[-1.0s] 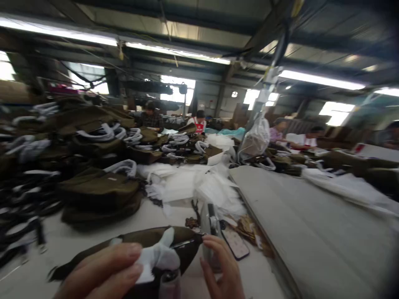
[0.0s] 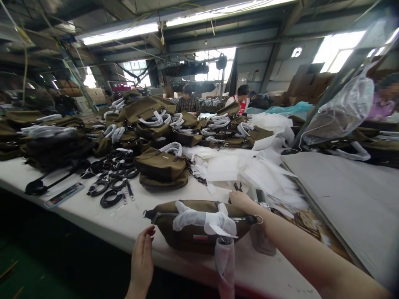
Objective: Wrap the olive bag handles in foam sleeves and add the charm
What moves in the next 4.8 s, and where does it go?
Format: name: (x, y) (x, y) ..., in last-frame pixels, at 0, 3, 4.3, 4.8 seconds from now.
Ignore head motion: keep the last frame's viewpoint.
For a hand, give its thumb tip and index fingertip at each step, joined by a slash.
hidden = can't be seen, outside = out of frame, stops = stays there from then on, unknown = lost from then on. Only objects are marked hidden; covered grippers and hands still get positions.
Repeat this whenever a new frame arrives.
right hand: (229, 203)/(230, 198) (396, 271)/(374, 275) (324, 256)/(318, 260) (272, 208)/(278, 222)

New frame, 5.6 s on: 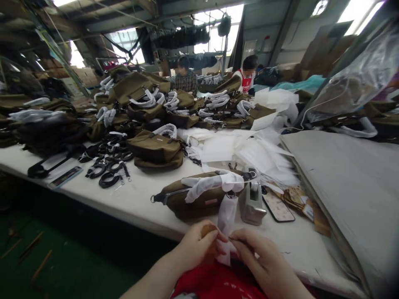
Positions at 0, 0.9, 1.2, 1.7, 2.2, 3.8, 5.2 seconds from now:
olive bag with wrapped handles: (199, 198) (199, 198) (199, 198) (199, 198) (202, 198) (209, 198) (180, 196)
brown hang tag: hidden hidden (213, 230) (171, 224) (176, 216) (200, 210) (162, 209)
left hand: (221, 231)/(218, 236) (226, 248)/(233, 230) (210, 244)/(217, 222) (162, 198)/(159, 187) (182, 192)/(184, 200) (186, 183)/(190, 184) (153, 187)/(157, 182)
right hand: (238, 244)/(234, 251) (225, 238)/(219, 226) (221, 238)/(219, 221) (202, 204)/(200, 203) (196, 194)/(197, 204) unknown

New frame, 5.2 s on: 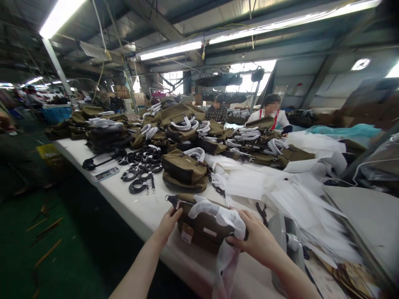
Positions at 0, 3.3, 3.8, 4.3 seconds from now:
olive bag with wrapped handles: (185, 166) (185, 166) (196, 192) (215, 233)
left hand: (182, 208)/(184, 203) (192, 201)/(187, 194) unknown

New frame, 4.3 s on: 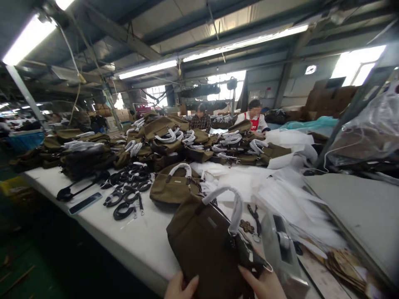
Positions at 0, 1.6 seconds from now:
olive bag with wrapped handles: (209, 248) (220, 257)
right hand: (238, 262)/(237, 247) (257, 268)/(253, 266)

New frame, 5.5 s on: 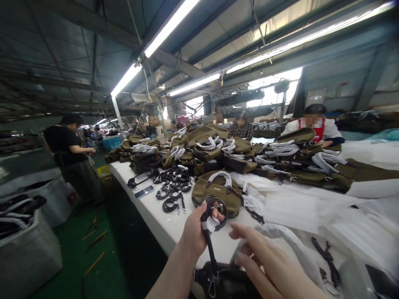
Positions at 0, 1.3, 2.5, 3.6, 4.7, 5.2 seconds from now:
coiled black shoulder strap: (214, 216) (209, 225) (218, 225) (210, 215) (204, 217) (217, 228)
white wrapping strip: (211, 223) (218, 229) (231, 219) (222, 209) (211, 231) (212, 247)
left hand: (206, 201)/(216, 205) (209, 212)/(216, 221) (222, 216)/(225, 218) (216, 211)/(217, 211) (201, 214)/(199, 229) (203, 217)/(212, 231)

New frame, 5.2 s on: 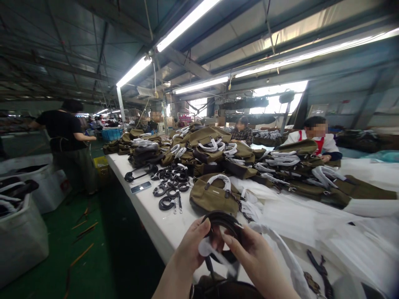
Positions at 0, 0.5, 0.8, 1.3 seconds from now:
coiled black shoulder strap: (222, 234) (231, 241) (231, 237) (244, 224)
white wrapping strip: (215, 253) (225, 261) (226, 257) (236, 226)
left hand: (209, 221)/(215, 236) (223, 224)/(232, 232) (218, 218)/(229, 227) (226, 236)/(231, 245)
right hand: (222, 234)/(222, 239) (228, 228)/(229, 237) (231, 223)/(233, 238) (249, 208)/(249, 229)

